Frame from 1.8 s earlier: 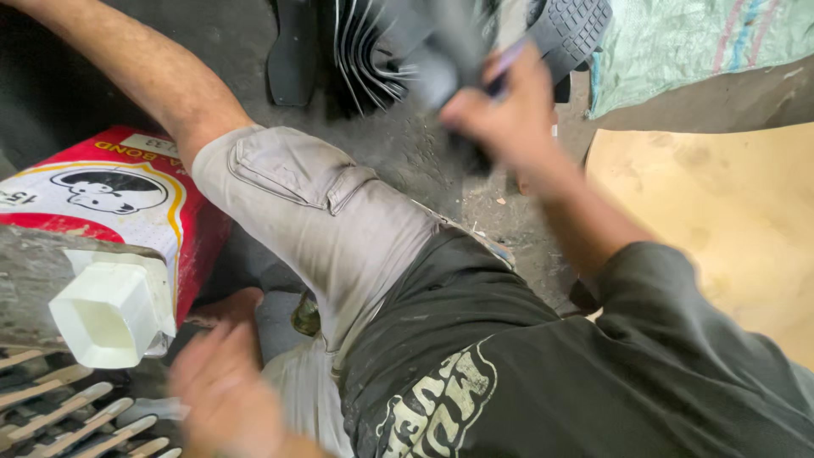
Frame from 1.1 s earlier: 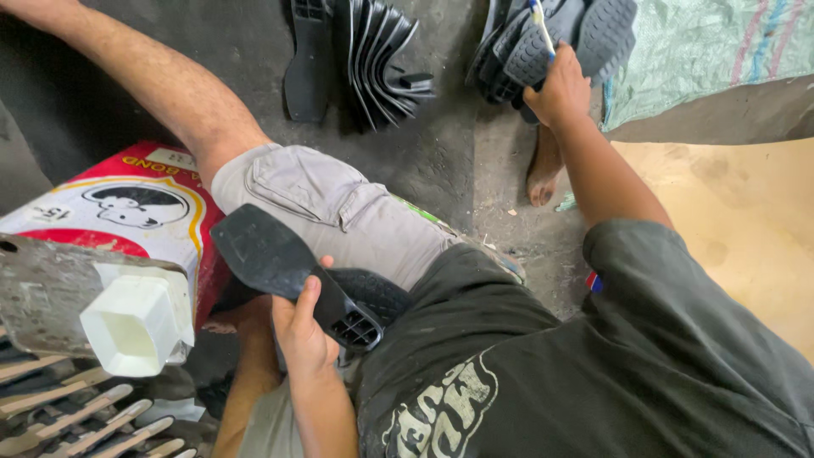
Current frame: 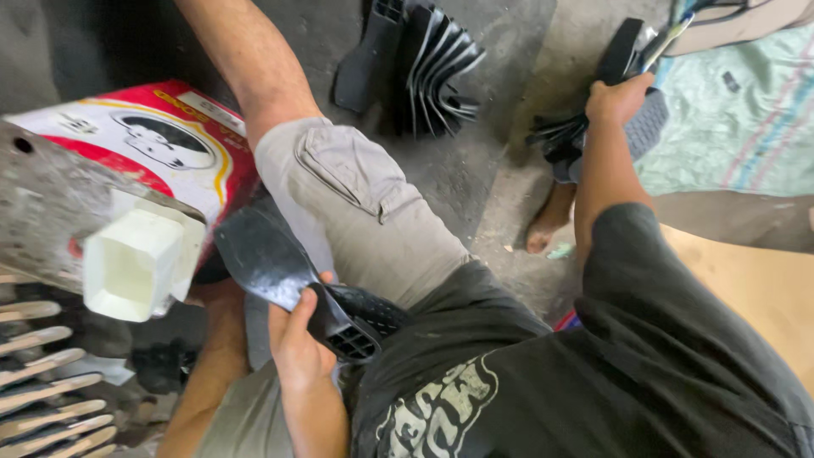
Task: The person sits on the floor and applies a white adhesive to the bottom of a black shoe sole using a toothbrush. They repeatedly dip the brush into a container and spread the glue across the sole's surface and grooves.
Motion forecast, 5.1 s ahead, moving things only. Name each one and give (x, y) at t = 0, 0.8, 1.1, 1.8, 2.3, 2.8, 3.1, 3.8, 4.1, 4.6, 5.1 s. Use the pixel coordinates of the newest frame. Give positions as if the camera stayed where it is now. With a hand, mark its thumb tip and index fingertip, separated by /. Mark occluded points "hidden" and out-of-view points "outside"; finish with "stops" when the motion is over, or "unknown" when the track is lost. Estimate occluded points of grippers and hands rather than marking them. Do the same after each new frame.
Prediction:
white and blue toothbrush: (668, 41) (542, 59) (599, 9) (261, 131) (18, 219) outside outside outside outside outside (187, 296)
pair of black shoe soles: (295, 282) (307, 309) (258, 359) (130, 201) (123, 267) (133, 222) (133, 222) hidden hidden hidden hidden
stack of black shoe soles: (604, 89) (518, 72) (555, 5) (286, 155) (58, 281) (69, 253) (77, 241) (118, 250) stops
black shoe sole with grid heel: hidden hidden hidden hidden hidden hidden (66, 215) outside outside outside (262, 353)
left hand: (311, 291)/(303, 266) (320, 317)/(314, 292) (266, 364)/(254, 334) (109, 255)/(102, 233) (85, 340)/(49, 337) (100, 290)/(35, 291) (108, 273)/(27, 280) (105, 266)/(32, 269) (111, 261)/(41, 263) (77, 385)/(59, 344) outside/(186, 456)
right hand: (597, 67)/(656, 49) (503, 90)/(541, 68) (529, 58)/(577, 26) unknown

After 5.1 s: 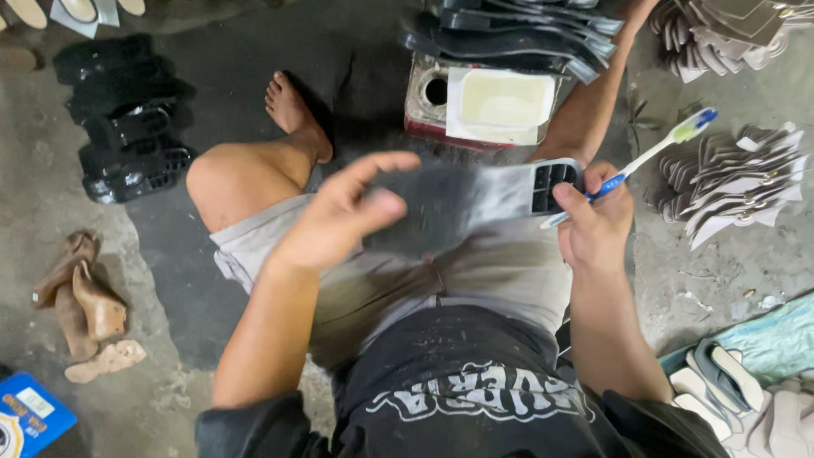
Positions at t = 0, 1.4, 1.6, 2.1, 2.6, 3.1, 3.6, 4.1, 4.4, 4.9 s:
white and blue toothbrush: (630, 168) (513, 189) (471, 204) (485, 182) (491, 181) (502, 191) (515, 180) (541, 144) (477, 231) (479, 201)
black shoe sole with grid heel: (477, 201) (391, 251) (408, 258) (417, 263) (406, 264) (403, 270) (407, 250) (401, 222) (416, 209) (437, 232)
left hand: (398, 216)/(417, 168) (310, 220)/(400, 193) (314, 230)/(413, 194) (309, 234)/(426, 203) (290, 240)/(411, 211) (283, 250)/(406, 228) (333, 228)/(410, 214) (309, 214)/(403, 184) (310, 208)/(419, 177) (335, 227)/(437, 204)
right hand: (553, 192)/(586, 194) (527, 208)/(521, 189) (483, 222)/(480, 206) (504, 203)/(501, 188) (510, 211)/(505, 196) (526, 210)/(520, 194) (541, 198)/(540, 196) (562, 160)/(560, 151) (500, 233)/(496, 215) (498, 217)/(493, 205)

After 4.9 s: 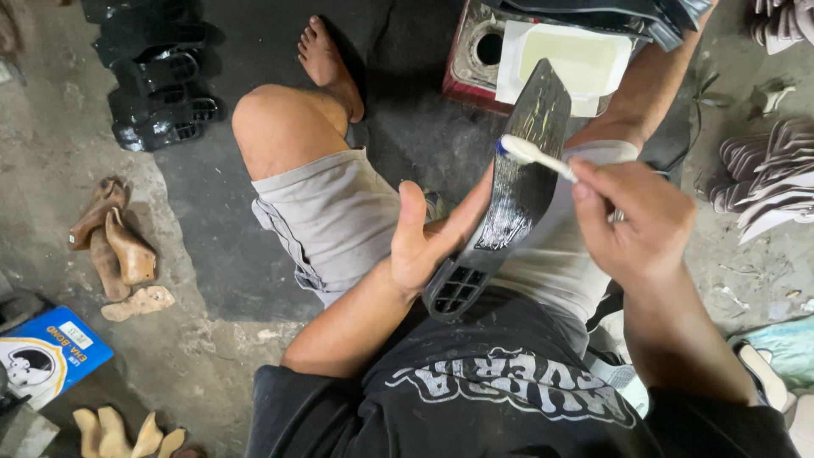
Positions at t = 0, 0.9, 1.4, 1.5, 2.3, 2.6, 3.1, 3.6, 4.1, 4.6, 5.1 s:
white and blue toothbrush: (560, 167) (545, 206) (615, 192) (575, 183) (590, 169) (555, 174) (563, 188) (529, 239) (547, 153) (541, 163) (543, 167)
black shoe sole with grid heel: (509, 197) (477, 155) (489, 104) (473, 116) (427, 86) (444, 91) (368, 185) (422, 251) (323, 186) (202, 190) (223, 183)
left hand: (399, 182)/(506, 166) (350, 174)/(468, 124) (464, 200)/(515, 164) (476, 217)/(505, 171) (438, 188)/(463, 153) (452, 205)/(472, 161) (467, 234)/(459, 154) (491, 220)/(451, 204) (439, 216)/(391, 136) (200, 198)/(205, 190) (199, 189)/(232, 171)
right hand: (578, 187)/(577, 172) (571, 212)/(572, 204) (532, 230)/(540, 198) (538, 211)/(544, 184) (596, 180)/(596, 163) (567, 189)/(572, 179) (578, 191)/(586, 186) (551, 230)/(556, 226) (561, 168)/(564, 160) (551, 171)/(552, 163) (555, 182)/(555, 172)

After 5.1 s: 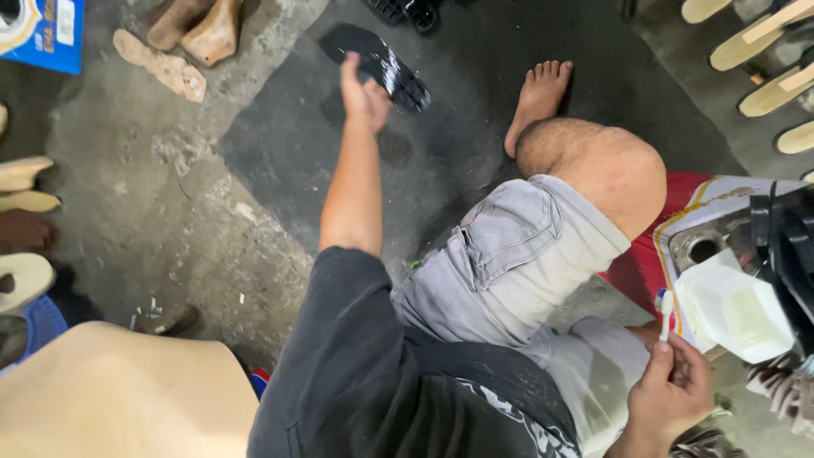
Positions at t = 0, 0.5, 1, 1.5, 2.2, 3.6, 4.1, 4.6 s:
white and blue toothbrush: (665, 321) (804, 336) outside outside outside (700, 367) (677, 369) (693, 378)
black shoe sole with grid heel: (375, 66) (354, 41) stops
black shoe sole with grid heel: hidden hidden hidden outside (724, 297) (655, 348) (653, 339) (636, 326)
left hand: (353, 50)/(385, 62) (456, 104)/(449, 86) (655, 232)/(681, 198) (690, 299)/(720, 271) (763, 262)/(789, 265) (648, 257)/(700, 300) (622, 237)/(704, 307) (605, 224)/(680, 298)
right hand: (666, 339)/(671, 332) (788, 327)/(797, 330) outside outside outside (715, 377)/(728, 369) (700, 379)/(708, 375) (717, 392)/(725, 384)

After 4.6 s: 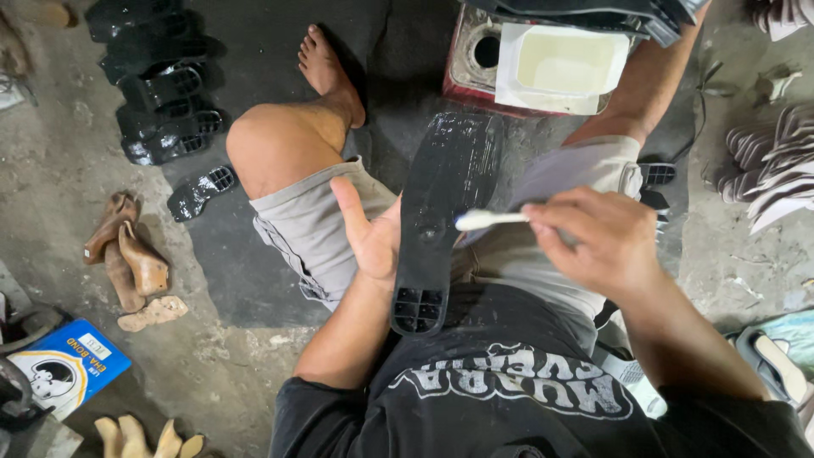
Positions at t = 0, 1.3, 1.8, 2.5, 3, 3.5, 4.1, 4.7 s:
white and blue toothbrush: (515, 218) (587, 125) (492, 232) (488, 249) (497, 238) (534, 265) (571, 76) (564, 169)
black shoe sole with grid heel: (440, 223) (452, 194) (466, 185) (451, 175) (465, 179) (435, 162) (430, 136) (411, 112)
left hand: (330, 188)/(448, 169) (345, 187)/(449, 156) (349, 186)/(462, 149) (339, 193)/(445, 129) (338, 182)/(453, 132) (318, 186)/(424, 128) (420, 204)/(432, 158) (423, 211)/(436, 163)
right hand: (545, 208)/(540, 198) (608, 140)/(606, 128) (513, 216)/(511, 209) (512, 242)/(510, 238) (516, 229)/(510, 220) (512, 273)/(507, 237) (588, 102)/(586, 88) (573, 175)/(569, 157)

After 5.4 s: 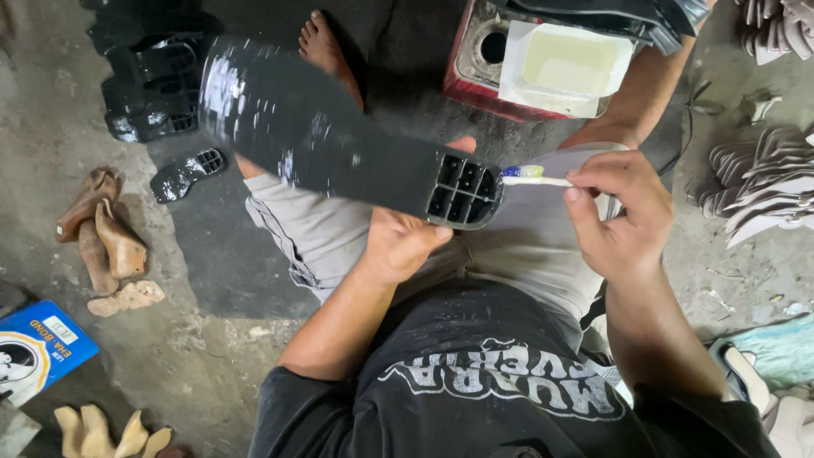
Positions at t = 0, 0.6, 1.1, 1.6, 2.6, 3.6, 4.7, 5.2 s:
white and blue toothbrush: (555, 181) (509, 235) (524, 146) (562, 129) outside (719, 106) (643, 134) (547, 183)
black shoe sole with grid heel: (346, 142) (403, 243) (379, 247) (210, 179) (199, 209) stops
black shoe sole with grid heel: hidden hidden hidden hidden hidden outside (456, 233) (498, 236)
left hand: (453, 228)/(453, 149) (461, 193)/(436, 194) (456, 211)/(431, 194) (227, 198)/(222, 168) (241, 150)/(203, 137) (559, 168)/(612, 49) (410, 181)/(476, 157) (412, 187)/(505, 152)
right hand: (571, 187)/(577, 182) (534, 231)/(535, 225) (539, 166)/(542, 155) (579, 147)/(579, 136) (754, 2)/outside (757, 25)/(776, 18) (664, 142)/(660, 135) (562, 197)/(562, 186)

